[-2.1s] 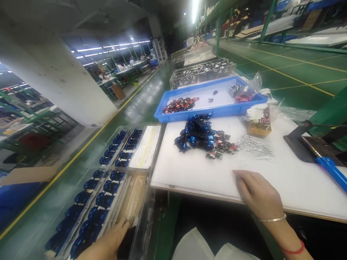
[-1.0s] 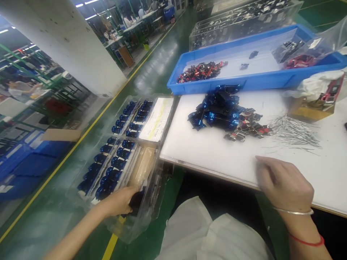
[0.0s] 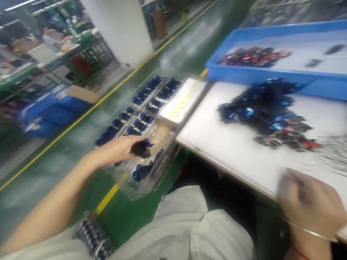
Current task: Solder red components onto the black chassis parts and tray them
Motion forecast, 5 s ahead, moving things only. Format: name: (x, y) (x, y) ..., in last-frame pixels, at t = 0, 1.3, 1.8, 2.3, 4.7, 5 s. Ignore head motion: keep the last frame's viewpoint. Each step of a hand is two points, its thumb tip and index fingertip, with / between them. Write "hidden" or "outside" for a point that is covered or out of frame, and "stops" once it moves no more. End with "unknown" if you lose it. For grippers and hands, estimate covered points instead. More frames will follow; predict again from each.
stack of black and blue chassis parts: (141, 149) (238, 102) (238, 100) (237, 98) (240, 106) (240, 106)
stack of black and blue chassis parts: (143, 172) (143, 172) (143, 172) (143, 172) hidden (214, 108)
left hand: (134, 152)/(143, 145) (234, 104)/(229, 97) (228, 106)/(230, 97) (232, 105)/(229, 92) unknown

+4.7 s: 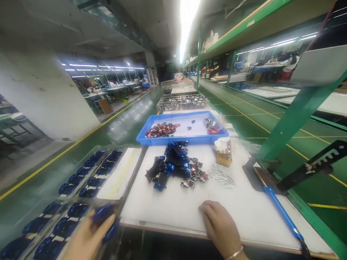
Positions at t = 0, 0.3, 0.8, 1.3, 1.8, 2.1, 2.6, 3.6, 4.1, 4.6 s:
stack of black and blue chassis parts: hidden (145, 178) (153, 166) (153, 158) (154, 162) (157, 160) (154, 163) hidden hidden hidden
black chassis with blue ends: hidden hidden hidden hidden hidden hidden (145, 156) (163, 149) (157, 160) (154, 173)
right hand: (207, 210)/(200, 211) (186, 214)/(176, 209) (163, 195)/(156, 182) (162, 188)/(156, 175) (172, 217)/(162, 202) (172, 213)/(166, 205) stops

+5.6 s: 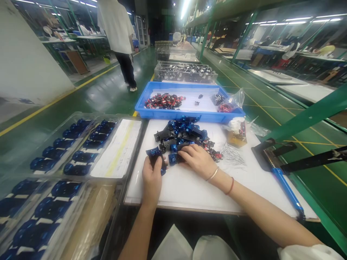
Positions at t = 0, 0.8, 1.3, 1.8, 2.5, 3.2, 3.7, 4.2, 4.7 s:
black chassis with blue ends: (157, 160) (158, 157) (176, 162) (218, 185) (218, 187) (215, 187) (217, 186) (218, 192) (219, 197)
thin metal pin: hidden hidden hidden hidden hidden hidden hidden (227, 175) (218, 185)
left hand: (160, 156)/(159, 155) (164, 155)/(159, 153) (185, 166)/(172, 155) (224, 199)/(212, 171) (219, 203)/(213, 178) (219, 191)/(207, 170) (219, 187)/(208, 170) (217, 191)/(216, 187) (220, 184)/(213, 191)
right hand: (178, 160)/(178, 153) (177, 140)/(178, 135) (228, 185)/(220, 181) (231, 184)/(225, 175) (232, 186)/(227, 177) (244, 177)/(241, 178) (234, 172)/(236, 178) (230, 177)/(226, 175) (224, 184)/(221, 184)

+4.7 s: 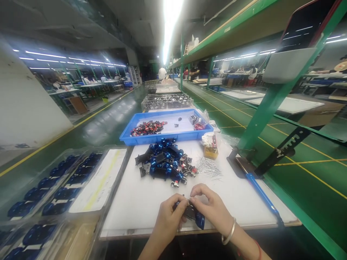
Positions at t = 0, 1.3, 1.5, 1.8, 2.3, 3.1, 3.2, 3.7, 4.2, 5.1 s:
black chassis with blue ends: (190, 212) (194, 207) (192, 201) (194, 200) stops
thin metal pin: (188, 200) (195, 204) (194, 205) stops
left hand: (188, 198)/(187, 208) (187, 208)/(193, 194) (189, 205)/(187, 189) (190, 207)/(189, 191) stops
right hand: (192, 198)/(192, 199) (207, 206)/(200, 206) (205, 207)/(197, 207) (203, 208)/(196, 209) (204, 213)/(195, 209) (204, 211)/(199, 210) (204, 211)/(199, 210) (203, 211)/(198, 210) stops

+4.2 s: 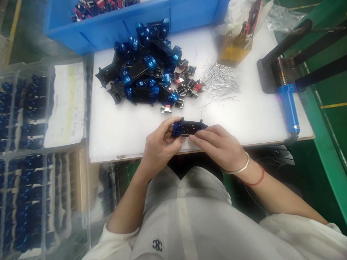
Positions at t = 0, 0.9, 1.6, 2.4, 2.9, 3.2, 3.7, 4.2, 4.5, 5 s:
black chassis with blue ends: (189, 129) (189, 129) (189, 129) (188, 128) (184, 127) (189, 136) (193, 148) (189, 133) (181, 119) (181, 122)
blue-handled soldering iron: (286, 95) (286, 95) (286, 95) (286, 95) (286, 95) (286, 95) (286, 95) (286, 95) (291, 96) (265, 120)
left hand: (182, 138)/(181, 120) (182, 138)/(182, 120) (182, 138)/(182, 120) (182, 137)/(180, 119) (183, 134)/(178, 119) (183, 139)/(180, 126) (193, 152)/(197, 148) (191, 134)/(186, 132) (179, 121)/(175, 121) (180, 122)/(179, 122)
right hand: (198, 140)/(188, 141) (198, 140)/(187, 140) (199, 140)/(187, 141) (198, 138)/(188, 140) (193, 136)/(190, 136) (198, 138)/(198, 141) (205, 147)/(203, 149) (241, 122)/(235, 118) (295, 105)/(294, 102) unknown

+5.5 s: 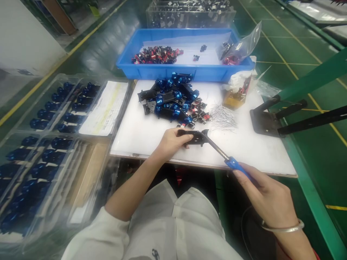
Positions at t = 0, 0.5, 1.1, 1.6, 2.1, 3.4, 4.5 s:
black chassis with blue ends: (192, 137) (192, 137) (193, 138) (209, 152) (211, 151) (198, 147) (200, 139)
blue-handled soldering iron: (232, 164) (227, 163) (232, 165) (241, 148) (242, 149) (273, 155) (275, 144)
left hand: (193, 136)/(192, 136) (193, 136)/(193, 137) (192, 137)/(192, 137) (201, 155)/(208, 154) (204, 166)/(204, 144) (193, 151)/(191, 136) (197, 146)/(194, 130)
right hand: (237, 172)/(233, 165) (231, 171)/(225, 163) (238, 173)/(232, 165) (234, 152)/(229, 157) (223, 151)/(229, 152) (260, 158)/(267, 158) (233, 144)/(231, 139)

